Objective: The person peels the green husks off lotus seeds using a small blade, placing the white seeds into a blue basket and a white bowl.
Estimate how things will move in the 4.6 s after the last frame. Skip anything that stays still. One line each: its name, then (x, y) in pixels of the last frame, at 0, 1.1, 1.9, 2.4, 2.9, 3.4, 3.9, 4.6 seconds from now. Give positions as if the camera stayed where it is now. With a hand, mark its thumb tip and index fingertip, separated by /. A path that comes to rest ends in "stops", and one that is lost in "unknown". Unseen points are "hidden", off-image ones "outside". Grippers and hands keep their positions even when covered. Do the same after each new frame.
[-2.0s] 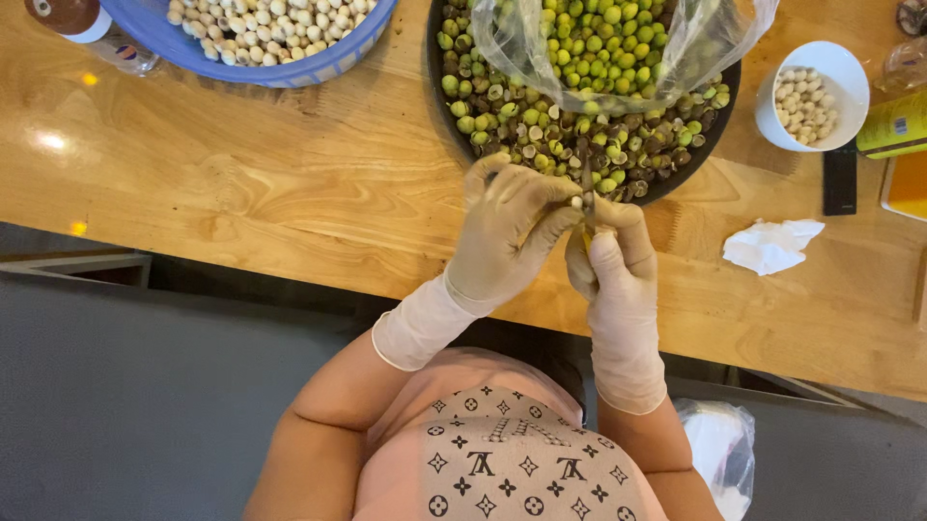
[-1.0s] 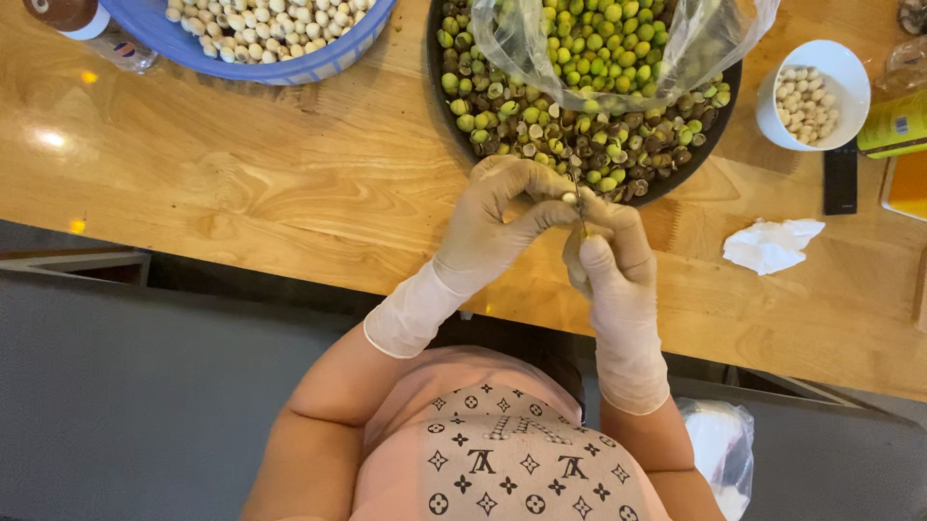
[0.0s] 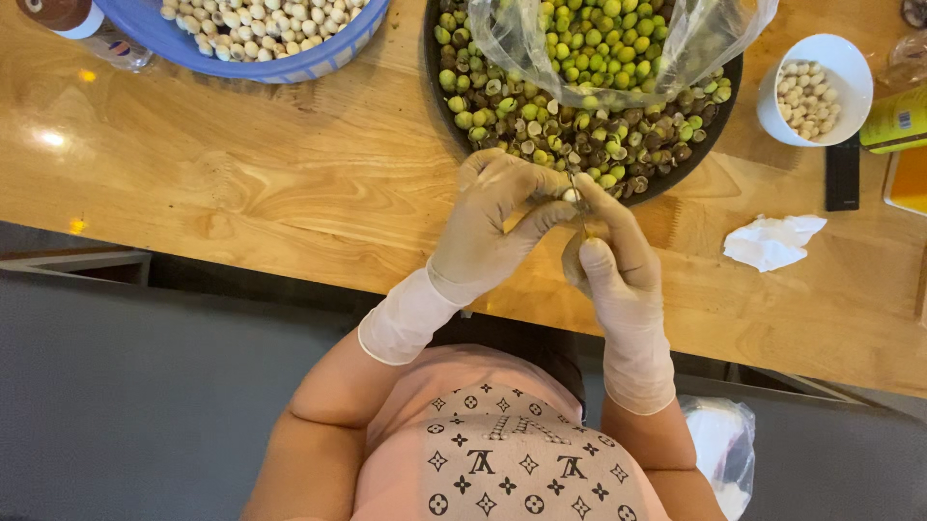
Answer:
small knife with yellow handle: (584, 213) (581, 215) (598, 191) (648, 170) (657, 191) (642, 207) (691, 193) (567, 224)
lotus seed: (571, 195) (567, 204) (536, 163) (422, 76) hidden hidden hidden hidden
lotus seed: hidden hidden hidden hidden hidden hidden (604, 58) (554, 201)
left hand: (569, 213)/(561, 194) (565, 213)/(564, 200) (533, 170)/(554, 155) (423, 89)/(432, 64) outside outside (599, 70)/(602, 56) (551, 216)/(558, 199)
right hand: (587, 247)/(583, 189) (599, 238)/(580, 198) (610, 200)/(598, 162) (625, 184)/(631, 141) (625, 197)/(664, 153) (623, 193)/(661, 139) (651, 208)/(667, 145) (575, 258)/(571, 194)

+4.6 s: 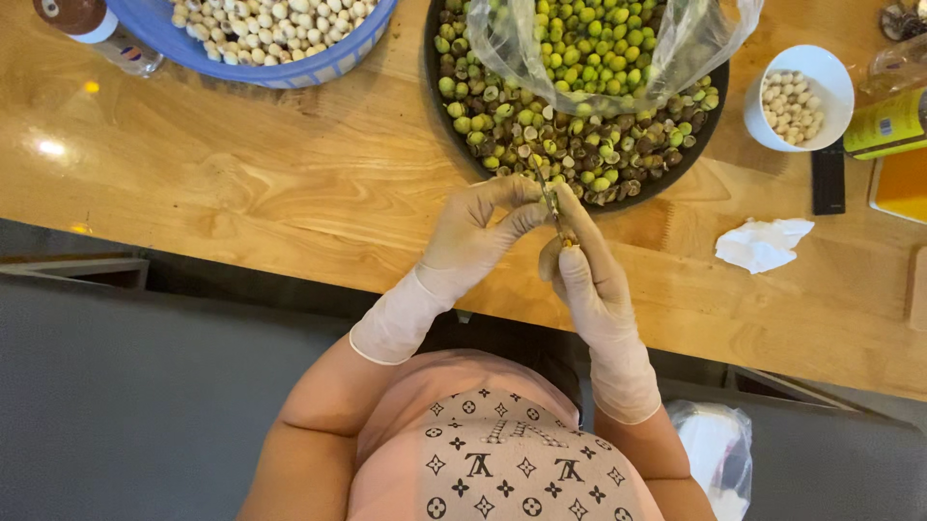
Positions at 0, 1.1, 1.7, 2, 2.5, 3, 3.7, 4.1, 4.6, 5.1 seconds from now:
small knife with yellow handle: (559, 223) (571, 219) (576, 209) (577, 212) (577, 223) (586, 218) (592, 215) (579, 221) (595, 218) (582, 218)
lotus seed: (547, 201) (559, 205) (563, 205) (567, 208) (564, 206) (572, 208) (575, 205) (569, 199) (575, 204) (568, 197)
left hand: (544, 215)/(551, 199) (567, 220)/(549, 210) (566, 217)/(555, 200) (568, 224)/(564, 214) (569, 217)/(565, 213) (577, 230)/(564, 199) (576, 223)/(573, 197) (569, 214)/(561, 200) stops
right hand: (567, 255)/(564, 194) (581, 247)/(574, 198) (584, 231)/(580, 203) (587, 243)/(580, 201) (590, 250)/(576, 206) (592, 239)/(588, 214) (606, 236)/(590, 216) (583, 252)/(587, 203) (611, 239)/(592, 215) (588, 244)/(589, 194)

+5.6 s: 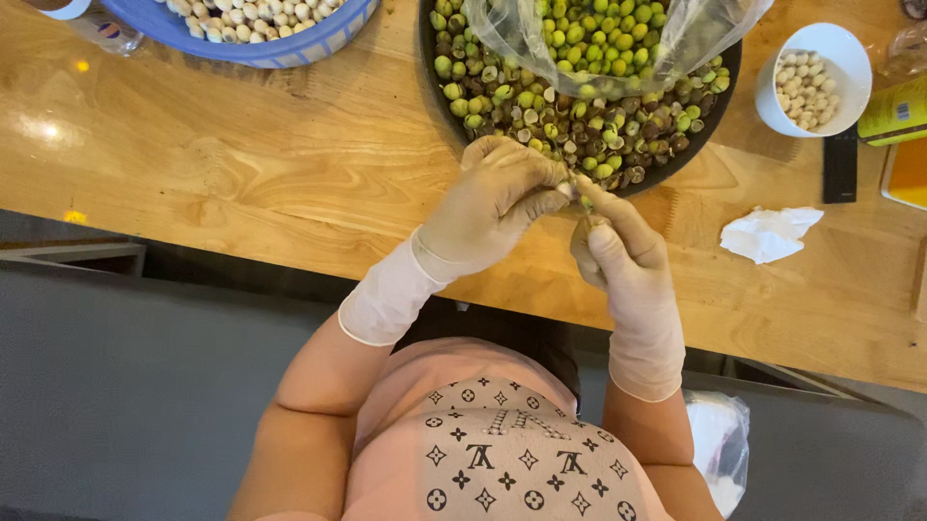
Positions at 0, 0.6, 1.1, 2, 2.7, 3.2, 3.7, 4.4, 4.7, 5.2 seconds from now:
small knife with yellow handle: (587, 207) (586, 207) (602, 185) (638, 173) (640, 180) (655, 180) (574, 220) (570, 232) (581, 217) (585, 212)
lotus seed: (565, 190) (570, 185) (568, 164) hidden hidden hidden hidden hidden hidden hidden
lotus seed: hidden hidden hidden hidden hidden (608, 62) (554, 197) (558, 206) (567, 199) (572, 201)
left hand: (565, 197)/(564, 184) (573, 201)/(566, 188) (562, 173)/(581, 152) outside (577, 2)/outside (602, 91)/(600, 71) (545, 212)/(558, 192) (564, 223)/(547, 207) (575, 217)/(556, 204) (574, 214)/(576, 207)
right hand: (594, 232)/(583, 185) (591, 229)/(588, 178) (613, 196)/(595, 157) (645, 185)/(659, 146) (620, 174)/(640, 134) (661, 188)/(662, 141) (576, 254)/(581, 189) (572, 263)/(582, 204) (583, 250)/(585, 195) (586, 235)/(587, 201)

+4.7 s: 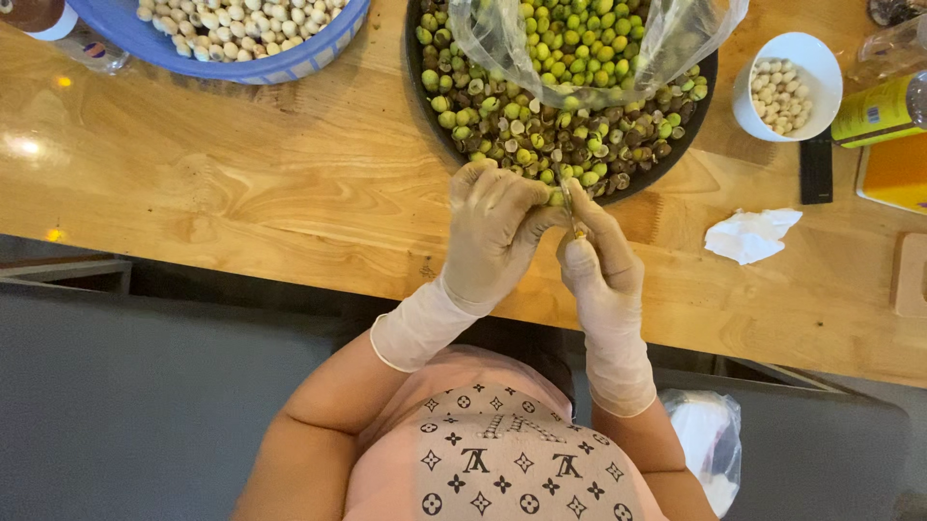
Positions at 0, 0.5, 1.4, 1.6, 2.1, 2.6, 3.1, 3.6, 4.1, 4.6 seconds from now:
small knife with yellow handle: (572, 214) (575, 209) (588, 218) (593, 215) (598, 211) (584, 208) (592, 211) (591, 210) (586, 211) (602, 209)
lotus seed: (558, 197) (563, 199) (573, 204) (577, 204) (581, 191) (574, 187) (575, 189) (574, 193) (571, 186) (580, 192)
left hand: (566, 215)/(547, 202) (565, 211)/(566, 204) (569, 215)/(567, 202) (578, 215)/(585, 215) (577, 209)/(575, 187) (576, 206)/(568, 182) (576, 220)/(571, 183) (577, 204)/(578, 176) (577, 203)/(567, 183) (576, 200)/(577, 183)
right hand: (574, 246)/(575, 192) (577, 232)/(577, 198) (600, 247)/(584, 207) (609, 236)/(591, 216) (604, 226)/(592, 190) (585, 237)/(589, 181) (593, 228)/(592, 188) (600, 233)/(588, 187) (586, 237)/(588, 179) (610, 226)/(595, 187)

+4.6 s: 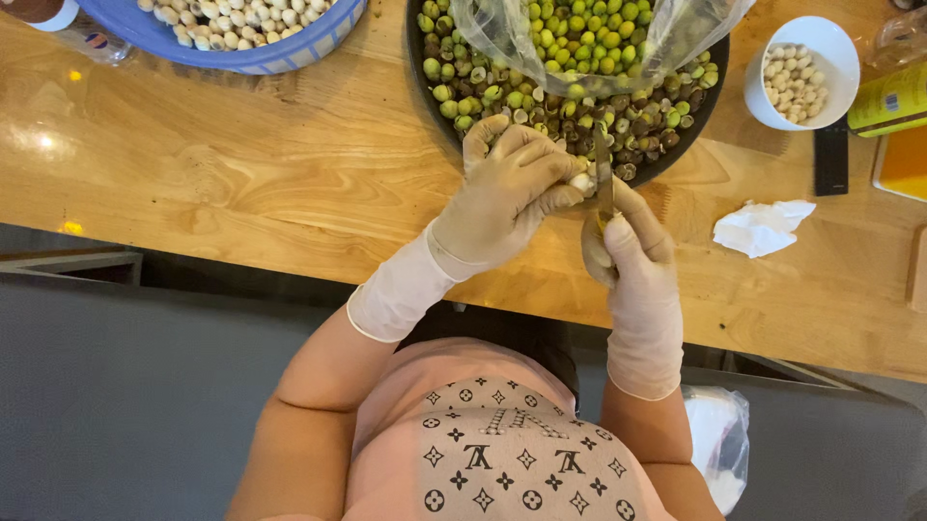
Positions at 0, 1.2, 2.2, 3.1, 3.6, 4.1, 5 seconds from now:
small knife with yellow handle: (605, 200) (609, 201) (590, 184) (657, 149) (641, 169) (631, 176) (573, 174)
left hand: (579, 191)/(579, 174) (580, 199)/(584, 180) (573, 176)/(584, 158) outside unknown
right hand: (613, 217)/(598, 177) (621, 216)/(593, 181) (586, 208)/(592, 156) (644, 161)/(653, 123) (622, 166)/(640, 125) (613, 168)/(630, 127) (581, 194)/(581, 140)

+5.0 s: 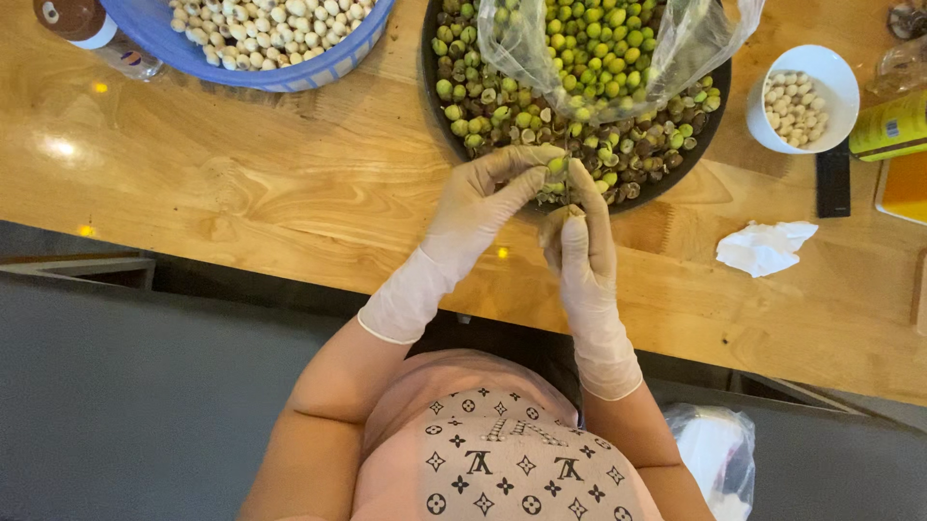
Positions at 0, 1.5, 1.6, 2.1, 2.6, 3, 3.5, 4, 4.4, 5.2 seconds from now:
small knife with yellow handle: (568, 200) (575, 209) (573, 206) (582, 219) (575, 231) (585, 236) (587, 225) stops
lotus seed: (556, 166) (557, 195) (558, 198) (565, 205) (561, 208) (567, 218) (567, 206) (564, 200) stops
left hand: (541, 177)/(555, 156) (556, 206)/(550, 189) (558, 208)/(550, 190) (559, 211)/(560, 199) (562, 227)/(557, 211) (563, 236)/(567, 220) (564, 222)/(565, 205) (567, 213)/(564, 189) stops
right hand: (574, 218)/(576, 168) (578, 223)/(578, 209) (577, 228)/(579, 206) (588, 241)/(581, 210) (577, 258)/(581, 202) (593, 250)/(583, 215) (596, 245)/(586, 207) (582, 242)/(583, 195) (590, 232)/(583, 201) (589, 243)/(587, 192)

